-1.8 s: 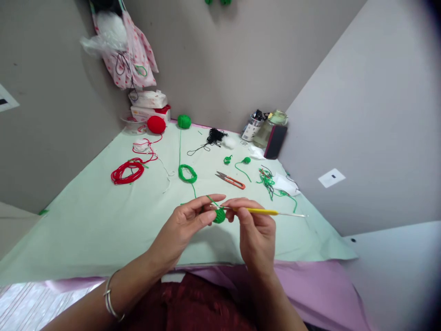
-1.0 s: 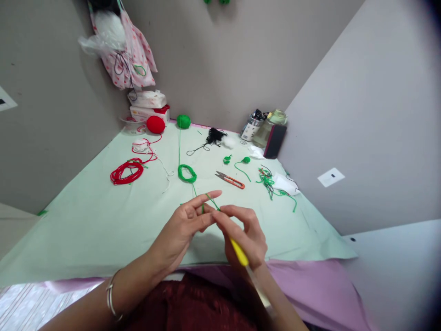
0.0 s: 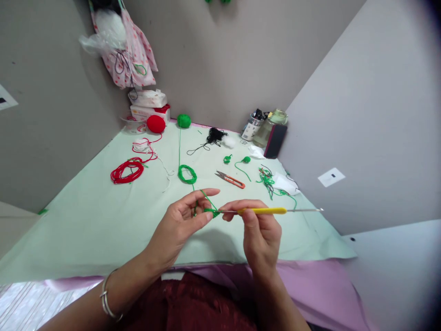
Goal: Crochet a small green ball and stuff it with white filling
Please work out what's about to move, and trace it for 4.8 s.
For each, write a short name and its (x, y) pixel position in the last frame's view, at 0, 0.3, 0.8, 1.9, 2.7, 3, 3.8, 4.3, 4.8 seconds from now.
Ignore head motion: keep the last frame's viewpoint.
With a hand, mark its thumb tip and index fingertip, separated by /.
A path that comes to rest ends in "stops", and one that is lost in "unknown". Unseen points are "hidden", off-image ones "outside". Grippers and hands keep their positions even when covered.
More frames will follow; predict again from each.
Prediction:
yellow-handled crochet hook: (264, 211) (233, 256) (257, 221) (265, 219) (258, 208) (264, 212) (259, 216) (256, 209) (259, 204)
right hand: (245, 208)/(232, 209) (224, 223)/(213, 216) (229, 213)/(219, 209) (236, 215)/(223, 214) (241, 206)/(229, 206) (244, 210)/(229, 210) (231, 211)/(222, 207) (239, 206)/(228, 206) (246, 203)/(232, 208)

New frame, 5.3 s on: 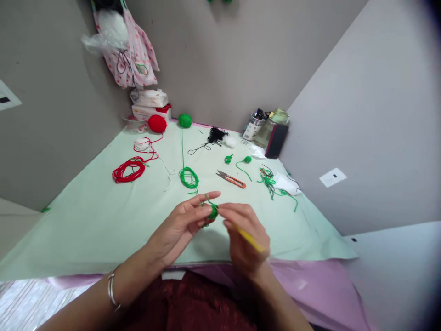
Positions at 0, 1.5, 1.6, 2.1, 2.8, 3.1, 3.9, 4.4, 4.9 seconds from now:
yellow-handled crochet hook: (249, 239) (259, 204) (263, 213) (262, 209) (256, 207) (255, 204) (264, 230) (234, 251) (256, 214)
small green crochet piece: (213, 211) (214, 214) (212, 213) (213, 210) (216, 212) (218, 215) (213, 210) (214, 210) (220, 217)
left hand: (214, 205)/(218, 193) (215, 213)/(219, 196) (214, 213)/(217, 196) (213, 206)/(217, 189) (218, 209)/(221, 193) (218, 211)/(222, 197) (216, 208)/(219, 194) (221, 208)/(220, 191) (222, 214)/(225, 196)
right hand: (229, 219)/(219, 212) (244, 204)/(231, 208) (239, 210)/(226, 210) (245, 207)/(233, 207) (239, 204)/(229, 205) (242, 203)/(230, 205) (237, 217)/(225, 211) (223, 220)/(213, 213) (235, 207)/(226, 206)

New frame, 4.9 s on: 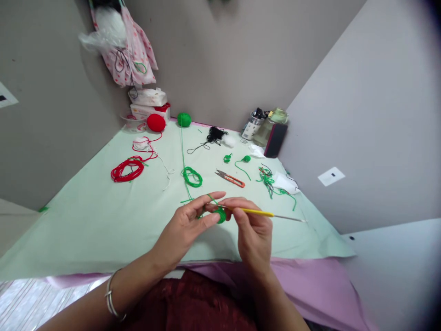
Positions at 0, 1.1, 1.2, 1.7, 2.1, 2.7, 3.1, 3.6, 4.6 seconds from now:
yellow-handled crochet hook: (255, 212) (262, 220) (251, 233) (254, 212) (247, 236) (257, 210) (260, 204) (254, 242) (264, 211)
small green crochet piece: (220, 216) (211, 211) (214, 211) (215, 214) stops
left hand: (221, 213)/(225, 195) (214, 212)/(215, 191) (219, 211)/(218, 191) (219, 212)/(223, 192) (219, 210)/(226, 195) (217, 213)/(225, 195) (220, 217)/(222, 195) (220, 215)/(221, 196) (217, 212)/(218, 192)
right hand: (235, 206)/(226, 205) (235, 215)/(225, 210) (226, 218)/(216, 211) (234, 206)/(223, 206) (223, 215)/(216, 208) (241, 207)/(230, 209) (247, 203)/(235, 207) (229, 224)/(219, 216) (247, 209)/(234, 208)

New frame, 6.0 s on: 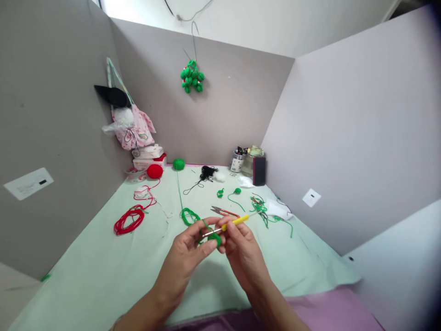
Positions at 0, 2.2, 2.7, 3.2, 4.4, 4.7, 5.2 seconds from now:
yellow-handled crochet hook: (234, 223) hidden hidden (208, 197) (232, 156) (233, 159) (230, 168)
small green crochet piece: (215, 240) hidden hidden (194, 207) (211, 168) stops

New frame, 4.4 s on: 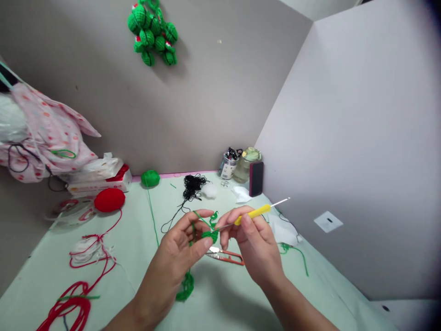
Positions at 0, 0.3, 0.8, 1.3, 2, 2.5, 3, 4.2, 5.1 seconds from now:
yellow-handled crochet hook: (253, 214) (259, 227) (259, 257) (247, 226) (247, 220) (253, 251) (257, 223) (259, 224) (255, 249)
left hand: (213, 232)/(211, 214) (212, 234)/(210, 218) (209, 234)/(207, 220) (212, 230)/(210, 209) (214, 230)/(214, 211) (207, 231)/(206, 213) (207, 224)/(209, 207) (207, 224)/(209, 217) (208, 230)/(209, 214)
right hand: (243, 213)/(230, 224) (241, 228)/(225, 234) (227, 244)/(211, 240) (228, 225)/(216, 228) (228, 221)/(217, 224) (228, 241)/(213, 240) (237, 222)/(225, 227) (234, 222)/(224, 223) (229, 241)/(214, 240)

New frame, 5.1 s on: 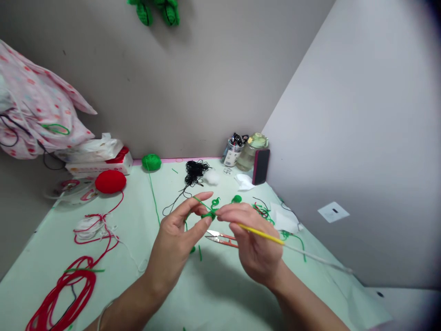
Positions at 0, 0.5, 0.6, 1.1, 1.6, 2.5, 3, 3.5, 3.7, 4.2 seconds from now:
yellow-handled crochet hook: (263, 234) (265, 234) (271, 226) (250, 253) (250, 230) (246, 194) (249, 229) (244, 208) (235, 233) (240, 196)
small green crochet piece: (209, 216) (209, 215) (210, 216) (213, 222) (216, 221) (210, 215) (207, 213) (214, 216) (208, 213) (195, 207)
left hand: (211, 214)/(212, 197) (208, 214)/(212, 197) (208, 215)/(213, 197) (212, 212)/(216, 196) (217, 213)/(214, 195) (212, 213)/(213, 194) (212, 212)/(210, 196) (215, 213)/(214, 194) (213, 208)/(211, 193) (195, 203)/(205, 192)
right hand: (233, 225)/(217, 223) (234, 224)/(221, 221) (237, 222)/(224, 221) (228, 224)/(213, 220) (224, 217)/(210, 214) (235, 194)/(225, 203) (226, 219)/(212, 218) (225, 205)/(215, 209) (219, 214)/(206, 211) (221, 194)/(212, 199)

